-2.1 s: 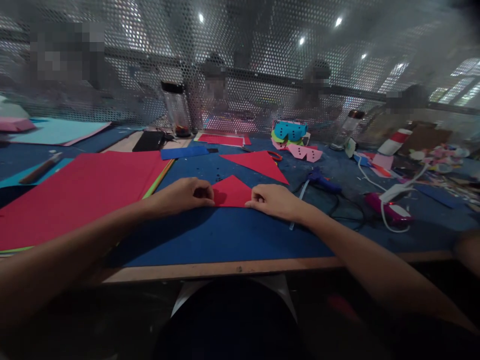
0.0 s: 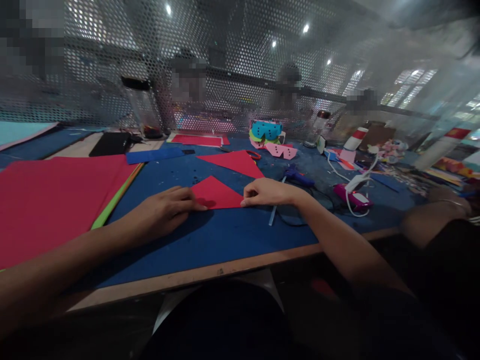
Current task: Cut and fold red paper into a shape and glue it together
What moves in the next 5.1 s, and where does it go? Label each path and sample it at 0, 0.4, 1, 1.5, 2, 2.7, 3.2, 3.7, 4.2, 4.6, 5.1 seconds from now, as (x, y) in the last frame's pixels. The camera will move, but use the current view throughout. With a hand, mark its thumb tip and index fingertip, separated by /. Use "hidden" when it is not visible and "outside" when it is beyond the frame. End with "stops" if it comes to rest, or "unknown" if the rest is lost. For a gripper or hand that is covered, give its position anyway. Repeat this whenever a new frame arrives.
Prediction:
left hand: (190, 209)/(210, 208) (189, 209)/(208, 208) (188, 209)/(208, 208) (186, 209)/(208, 208) (187, 208)/(207, 209) (191, 209)/(213, 207) (199, 212)/(215, 209) (196, 212)/(214, 209) stops
right hand: (241, 205)/(251, 206) (245, 206)/(253, 205) (249, 206)/(257, 205) (251, 206)/(259, 204) (252, 205)/(264, 204) (255, 206)/(259, 201) (242, 201)/(243, 198) (219, 204)/(219, 205) (228, 204)/(227, 206) (241, 203)/(241, 206) (258, 202)/(255, 204)

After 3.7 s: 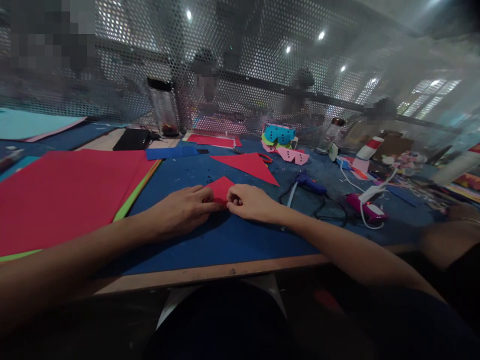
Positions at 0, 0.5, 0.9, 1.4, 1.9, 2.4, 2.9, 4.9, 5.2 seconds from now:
left hand: (210, 210)/(226, 209) (210, 210)/(224, 209) (210, 210)/(228, 209) (208, 209)/(227, 209) (209, 208)/(226, 208) (213, 207)/(219, 208) (209, 208)/(213, 211) unknown
right hand: (231, 205)/(231, 206) (240, 205)/(238, 207) (253, 205)/(253, 208) (269, 205)/(266, 207) (244, 199)/(239, 200) (231, 206)/(230, 205) stops

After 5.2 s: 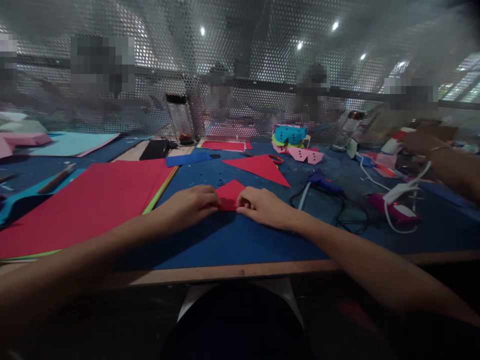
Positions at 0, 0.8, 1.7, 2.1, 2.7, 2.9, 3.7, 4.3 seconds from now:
left hand: (219, 205)/(219, 208) (219, 207)/(219, 210) (215, 209)/(215, 211) (211, 207)/(210, 209) (206, 206)/(204, 207) (206, 206)/(203, 206) (202, 205)/(197, 206) (196, 205)/(190, 207)
right hand: (240, 209)/(241, 208) (237, 210)/(239, 208) (237, 207)/(244, 207) (238, 206)/(244, 207) (238, 206)/(246, 207) (238, 205)/(248, 207) (241, 204)/(253, 207) (242, 205)/(254, 207)

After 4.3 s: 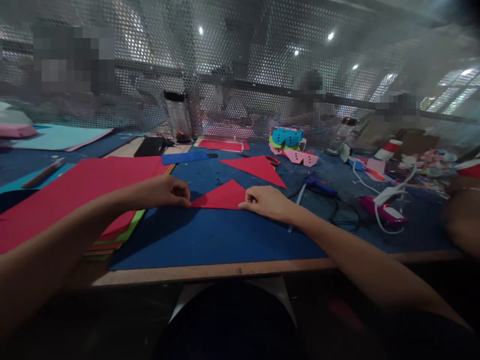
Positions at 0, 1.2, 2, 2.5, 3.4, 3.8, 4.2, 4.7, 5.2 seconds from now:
left hand: (193, 204)/(186, 205) (206, 204)/(215, 208) (207, 206)/(230, 208) stops
right hand: (239, 204)/(251, 207) (239, 205)/(250, 207) (246, 205)/(251, 207) (252, 206)/(253, 206) (257, 209)/(256, 208) (263, 209)/(260, 209) (266, 210)/(264, 209) (273, 208)/(272, 208) (281, 204)/(279, 205)

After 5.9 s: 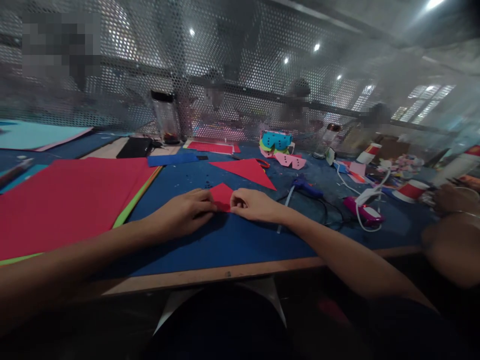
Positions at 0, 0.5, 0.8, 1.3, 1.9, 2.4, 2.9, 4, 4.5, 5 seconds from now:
left hand: (211, 211)/(220, 213) (225, 207)/(223, 209) (225, 207)/(225, 208) (219, 207)/(217, 208) (211, 206)/(206, 209) (198, 206)/(194, 208) (187, 206)/(182, 207) (180, 202)/(181, 201) (202, 208)/(201, 211) (199, 212)/(198, 217)

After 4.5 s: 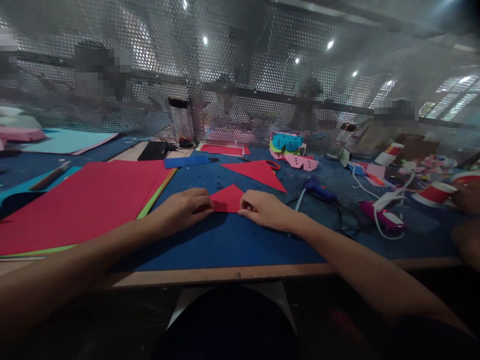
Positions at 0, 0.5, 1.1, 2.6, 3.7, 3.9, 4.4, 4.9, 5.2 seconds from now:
left hand: (213, 209)/(212, 212) (211, 212)/(210, 217) (212, 209)/(210, 214) (213, 209)/(208, 211) (211, 211)/(227, 216) stops
right hand: (240, 211)/(243, 210) (240, 215)/(244, 216) (240, 215)/(248, 215) (240, 212)/(250, 212) (241, 213)/(251, 212) (244, 215)/(253, 214) (256, 216)/(264, 216) (255, 216)/(272, 212) (258, 216)/(272, 213)

